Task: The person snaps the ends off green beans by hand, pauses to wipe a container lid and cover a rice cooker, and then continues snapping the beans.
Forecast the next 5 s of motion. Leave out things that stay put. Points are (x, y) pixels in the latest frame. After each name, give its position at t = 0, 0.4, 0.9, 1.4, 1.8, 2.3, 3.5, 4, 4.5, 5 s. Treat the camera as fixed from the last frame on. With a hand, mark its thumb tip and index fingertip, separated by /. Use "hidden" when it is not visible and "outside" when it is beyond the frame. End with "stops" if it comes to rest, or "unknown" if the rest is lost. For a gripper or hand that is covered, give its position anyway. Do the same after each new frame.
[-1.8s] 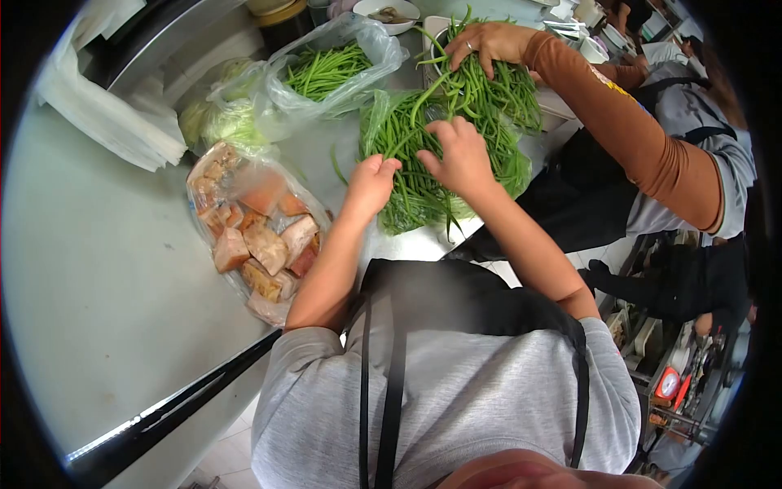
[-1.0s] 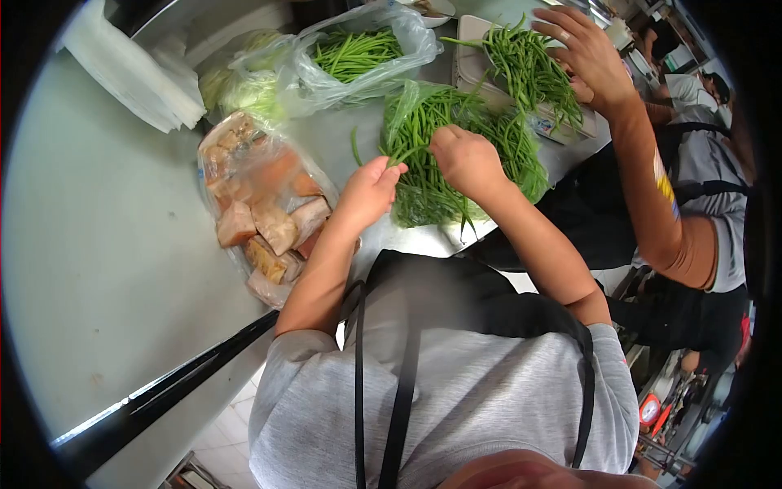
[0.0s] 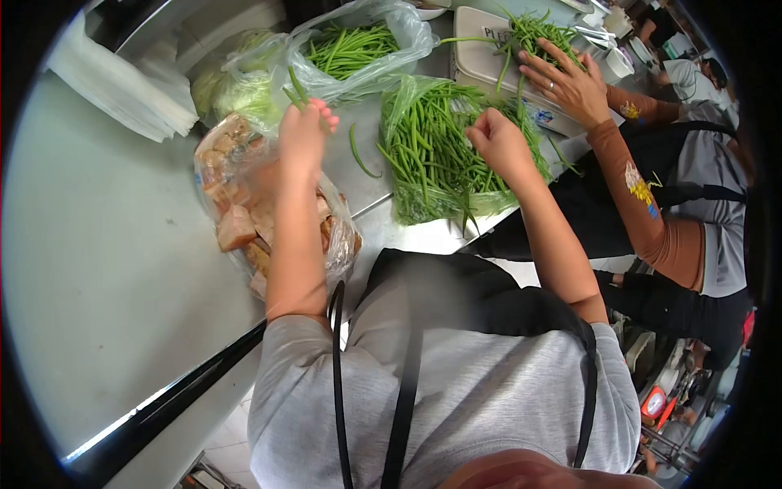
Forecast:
small bunch of green beans: (299, 95) (327, 118) (391, 119) (342, 114) (349, 105) (392, 110) hidden hidden hidden hidden
left hand: (321, 106)/(329, 103) (332, 115)/(340, 111) (398, 112)/(406, 109) (353, 117)/(346, 122) (361, 113)/(358, 122) (392, 98)/(394, 106) (389, 131)/(380, 119) (327, 136)/(319, 131) (332, 131)/(324, 122) (474, 124)/(479, 122)
right hand: (471, 132)/(478, 132) (460, 184)/(468, 179) (426, 156)/(430, 156) (468, 127)/(480, 137) (422, 154)/(426, 146) (434, 139)/(434, 144) (493, 99)/(494, 112) (428, 149)/(429, 142) (496, 129)/(493, 124) (496, 126)/(489, 119)

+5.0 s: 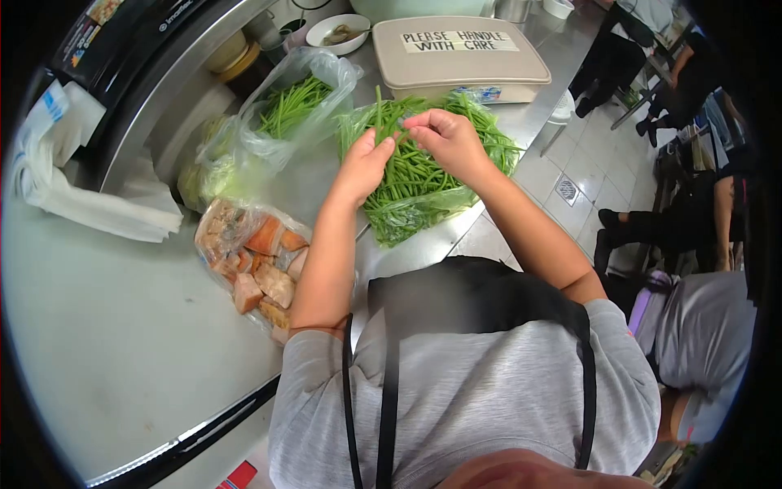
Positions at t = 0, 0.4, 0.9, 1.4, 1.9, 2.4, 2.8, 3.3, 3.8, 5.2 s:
small bunch of green beans: (384, 125) (400, 135) (403, 138) (404, 135) (396, 112) (313, 62) hidden hidden hidden hidden
handful of green beans: hidden hidden hidden hidden hidden hidden hidden (418, 101) (404, 112) (407, 111)
left hand: (394, 139)/(401, 134) (407, 139)/(413, 142) (408, 140)/(414, 143) (412, 136)/(416, 139) (398, 108)/(405, 107) (329, 67)/(333, 67) (304, 84)/(288, 79) (431, 118)/(435, 120) (409, 107)/(415, 107) (401, 96)/(408, 99)
right hand: (415, 131)/(408, 127) (433, 110)/(428, 122) (426, 124)/(426, 117) (432, 118)/(433, 115) (421, 131)/(423, 142) (435, 105)/(437, 116) (384, 156)/(389, 150) (434, 97)/(435, 101) (440, 128)/(444, 139) (452, 126)/(452, 139)

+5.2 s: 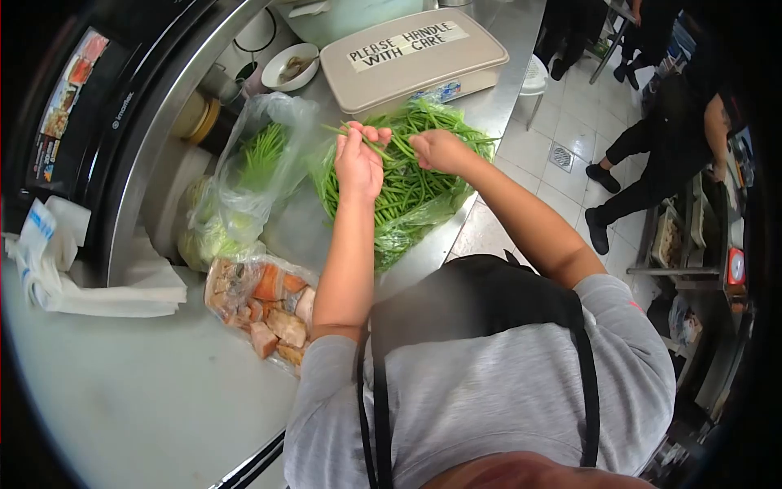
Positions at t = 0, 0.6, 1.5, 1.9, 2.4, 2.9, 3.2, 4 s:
handful of green beans: (363, 141) (363, 143) (377, 123) (381, 133) (384, 132) (369, 139) (371, 136) (358, 139)
left hand: (353, 127)/(360, 128) (364, 133)/(370, 136) (387, 131)/(394, 136) (392, 142)/(394, 152) (393, 138)/(396, 147) (377, 133)/(383, 141) (376, 132)/(384, 138) (361, 129)/(367, 133)
right hand: (414, 139)/(418, 151) (408, 135)/(417, 141) (394, 118)/(396, 117) (406, 123)/(410, 119) (397, 125)/(400, 126) (404, 135)/(403, 143) (398, 135)/(404, 134) (389, 157)/(389, 160)

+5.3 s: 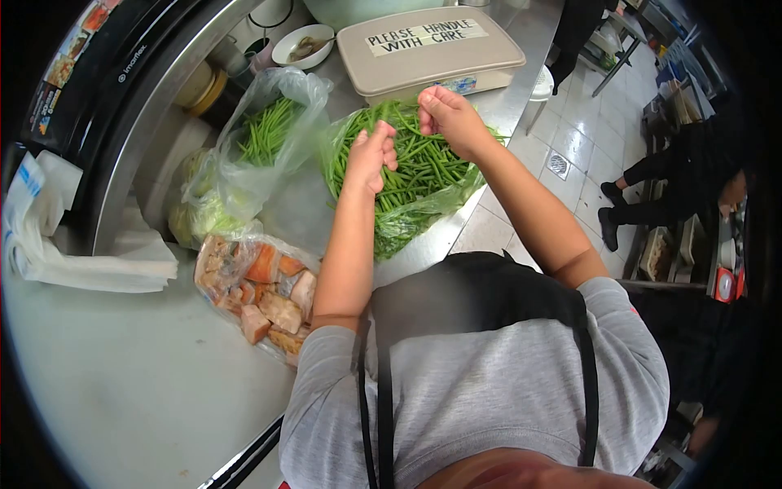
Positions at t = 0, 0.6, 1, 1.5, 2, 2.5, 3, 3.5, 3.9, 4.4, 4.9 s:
handful of green beans: (375, 128) (394, 124) (370, 109) (365, 112) (386, 119) (377, 135) (387, 106) (386, 128) (396, 130) (388, 120) (390, 132)
left hand: (385, 121)/(387, 132) (408, 125)/(411, 124) (383, 104)/(386, 105) (376, 98)/(382, 99) (396, 113)/(401, 114) (372, 111)/(378, 116) (403, 103)/(406, 107) (396, 124)/(394, 129) (398, 118)/(397, 118) (387, 103)/(384, 93) (394, 109)/(397, 104)
right hand: (419, 106)/(413, 111) (405, 107)/(407, 108) (420, 118)/(422, 118) (434, 101)/(435, 105) (426, 113)/(430, 114) (418, 171)/(424, 167) (446, 109)/(457, 112) (442, 141)/(443, 138) (435, 144)/(434, 140) (427, 142)/(429, 139) (444, 98)/(441, 104)

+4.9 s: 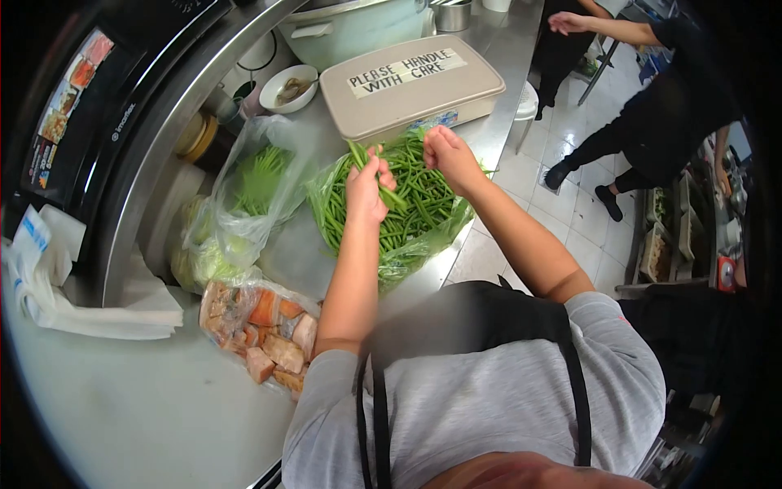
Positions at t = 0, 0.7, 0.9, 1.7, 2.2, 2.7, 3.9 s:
handful of green beans: (374, 178) (370, 182) (361, 184) (381, 167) (373, 169) (350, 178) (372, 160)
left hand: (377, 156)/(379, 150) (370, 161)/(378, 164) (360, 160)/(365, 165) (394, 151)/(394, 153) (374, 144)/(377, 143) (346, 155)/(351, 159) (385, 160)/(387, 158)
right hand: (423, 141)/(421, 147) (415, 136)/(414, 140) (415, 153)/(410, 151) (421, 136)/(418, 139) (411, 165)/(412, 172) (401, 186)/(396, 183) (424, 139)/(417, 140)

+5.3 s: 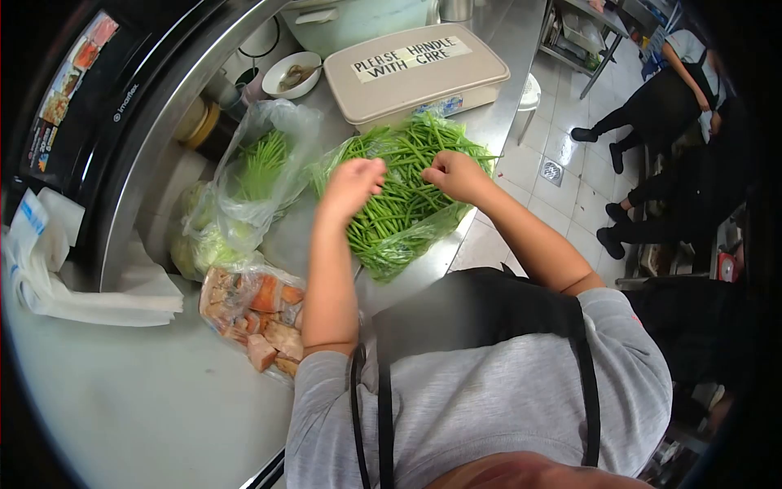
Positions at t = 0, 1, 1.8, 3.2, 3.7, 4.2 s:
few green beans: hidden hidden (378, 184) (409, 171) (408, 185) (401, 186)
left hand: (377, 159)/(378, 167) (403, 164)/(408, 171) (376, 158)/(383, 172) (422, 178)/(424, 185) (418, 181)/(422, 184) (378, 151)/(388, 149)
right hand: (424, 176)/(434, 177) (431, 148)/(421, 142) (427, 190)/(430, 182) (422, 168)/(424, 180) (444, 175)/(451, 173) (418, 180)/(422, 188)

